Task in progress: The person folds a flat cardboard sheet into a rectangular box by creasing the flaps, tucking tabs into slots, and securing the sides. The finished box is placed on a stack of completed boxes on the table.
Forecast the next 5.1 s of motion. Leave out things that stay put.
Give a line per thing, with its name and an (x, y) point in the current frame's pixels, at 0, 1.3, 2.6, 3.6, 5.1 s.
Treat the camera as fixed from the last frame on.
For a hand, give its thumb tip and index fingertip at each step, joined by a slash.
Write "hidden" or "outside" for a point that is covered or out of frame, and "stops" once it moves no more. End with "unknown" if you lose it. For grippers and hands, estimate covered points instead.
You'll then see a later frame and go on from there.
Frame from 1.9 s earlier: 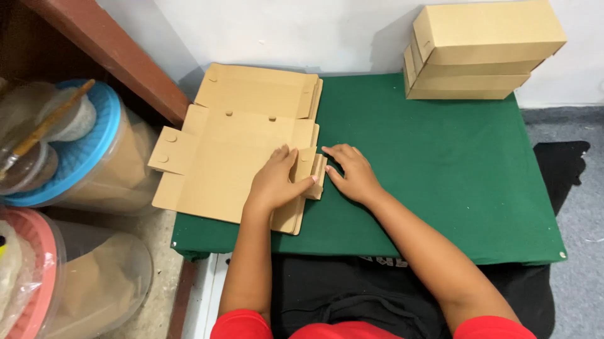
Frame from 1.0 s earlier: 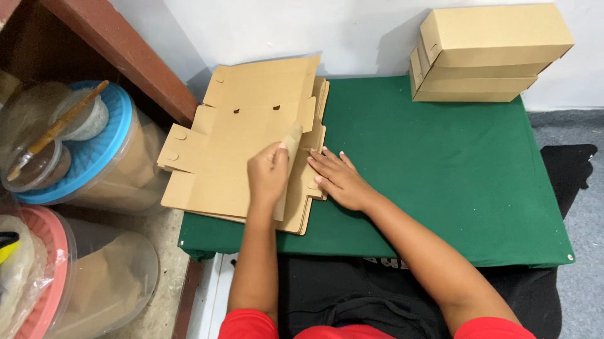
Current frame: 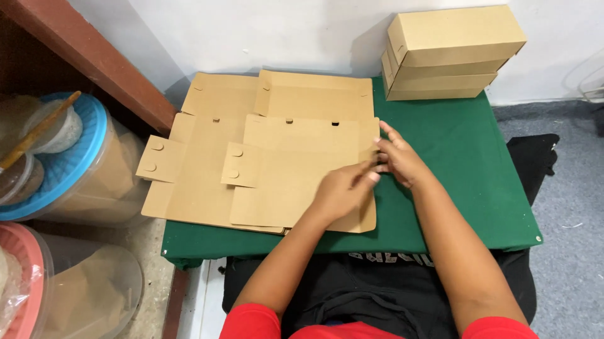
brown die-cut cardboard sheet: (304, 151) (339, 149) (342, 138) (342, 137) (337, 134)
left hand: (373, 179)/(370, 165) (329, 180)/(322, 154) (324, 171)/(322, 155) (333, 163)/(330, 145) (329, 165)/(329, 145)
right hand: (378, 140)/(382, 124) (348, 227)/(338, 185) (371, 167)/(385, 160) (352, 164)/(357, 142) (333, 165)/(329, 139)

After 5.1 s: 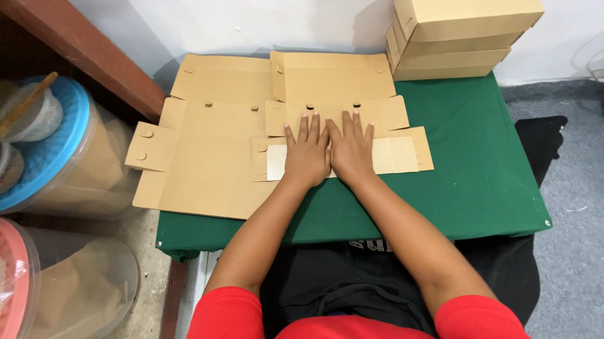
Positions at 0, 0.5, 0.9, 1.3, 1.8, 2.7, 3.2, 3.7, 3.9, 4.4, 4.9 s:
brown die-cut cardboard sheet: (337, 115) (339, 115) (343, 117) (342, 110) (344, 114) (344, 114) (342, 116) (344, 124) (349, 131) (348, 135) (347, 129)
left hand: (328, 147)/(328, 127) (333, 144)/(329, 125) (308, 129)/(305, 110) (307, 129)/(303, 110) (308, 130)/(304, 110) (308, 130)/(305, 110) (335, 162)/(334, 138) (328, 163)/(322, 154) (327, 151)/(309, 139) (331, 134)/(320, 134) (348, 154)/(346, 132)
right hand: (332, 147)/(328, 121) (393, 127)/(388, 111) (378, 134)/(380, 116) (320, 141)/(318, 123) (394, 128)/(390, 112) (384, 128)/(378, 113) (369, 175)/(367, 148) (387, 153)/(385, 152) (384, 139)/(389, 147) (376, 138)/(389, 143) (351, 144)/(354, 125)

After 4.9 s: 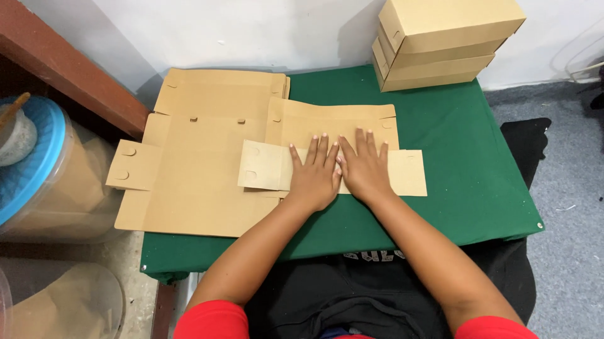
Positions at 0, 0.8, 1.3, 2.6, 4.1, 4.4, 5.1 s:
left hand: (338, 169)/(334, 146) (329, 175)/(324, 147) (310, 168)/(306, 145) (326, 180)/(326, 154) (322, 168)/(315, 144) (349, 180)/(351, 155) (304, 168)/(304, 146)
right hand: (340, 158)/(342, 139) (340, 160)/(350, 135) (369, 164)/(378, 138) (343, 168)/(353, 142) (372, 163)/(386, 138) (354, 165)/(365, 140) (322, 166)/(335, 140)

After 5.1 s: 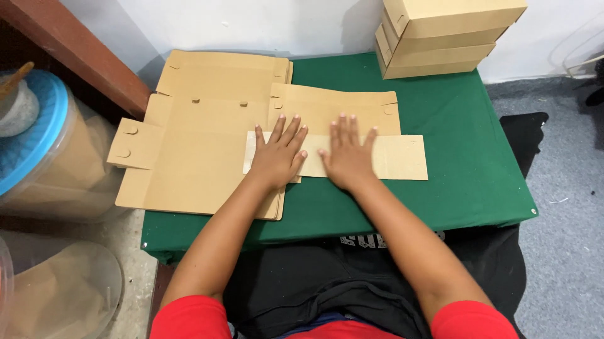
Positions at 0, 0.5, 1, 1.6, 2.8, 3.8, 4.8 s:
brown die-cut cardboard sheet: (326, 132) (337, 132) (340, 133) (326, 140) (337, 125) (314, 128) (304, 130)
left hand: (304, 151)/(305, 129) (302, 153)/(303, 130) (363, 181)/(354, 141) (328, 188)/(342, 166) (313, 142)/(307, 116) (295, 158)/(278, 131) (285, 150)/(269, 128)
right hand: (321, 150)/(334, 125) (375, 145)/(386, 121) (380, 147)/(393, 124) (371, 125)/(378, 106) (389, 143)/(385, 144) (383, 145)/(386, 105) (363, 119)/(360, 117)

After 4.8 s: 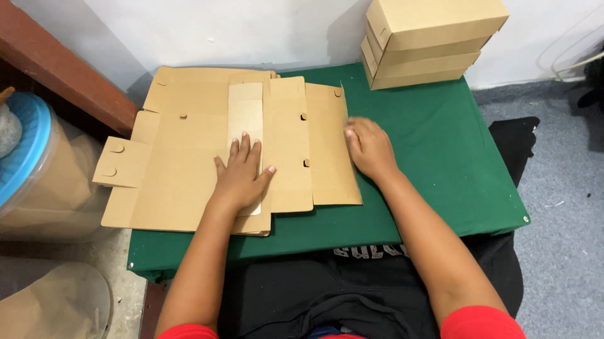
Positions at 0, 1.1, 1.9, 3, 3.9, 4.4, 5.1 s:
brown die-cut cardboard sheet: (291, 146) (282, 148) (282, 148) (286, 146) (276, 134) (285, 134) (282, 135)
left hand: (272, 167)/(256, 145) (351, 194)/(339, 159) (351, 198)/(340, 162) (357, 198)/(342, 149) (314, 216)/(328, 187) (277, 187)/(301, 171) (236, 190)/(248, 187)
right hand: (348, 133)/(346, 131) (334, 124)/(344, 105) (344, 138)/(344, 121) (350, 163)/(348, 146) (360, 166)/(352, 152) (353, 159)/(347, 152) (313, 185)/(314, 177)

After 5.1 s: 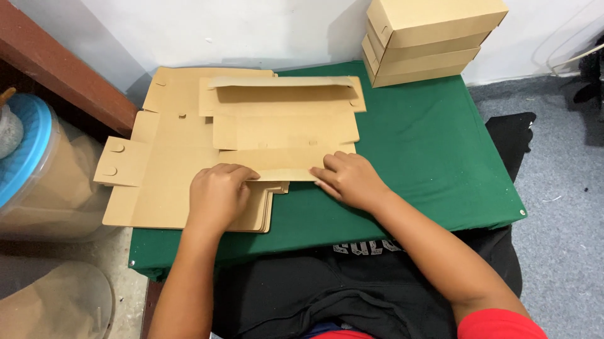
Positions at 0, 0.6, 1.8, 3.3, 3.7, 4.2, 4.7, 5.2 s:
brown die-cut cardboard sheet: (285, 130) (332, 135) (343, 129) (364, 141) (360, 143) stops
left hand: (239, 184)/(252, 181) (273, 178)/(289, 176) (317, 196)/(301, 165) (334, 153)/(330, 151) (341, 131)/(330, 135) (339, 142)/(332, 132) (336, 137)/(339, 123) (353, 137)/(349, 118)
right hand: (316, 180)/(317, 171) (346, 193)/(348, 184) (318, 193)/(305, 167) (379, 167)/(389, 163) (371, 144)/(385, 145) (365, 146)/(376, 136) (369, 143)/(371, 135) (360, 140)/(367, 120)

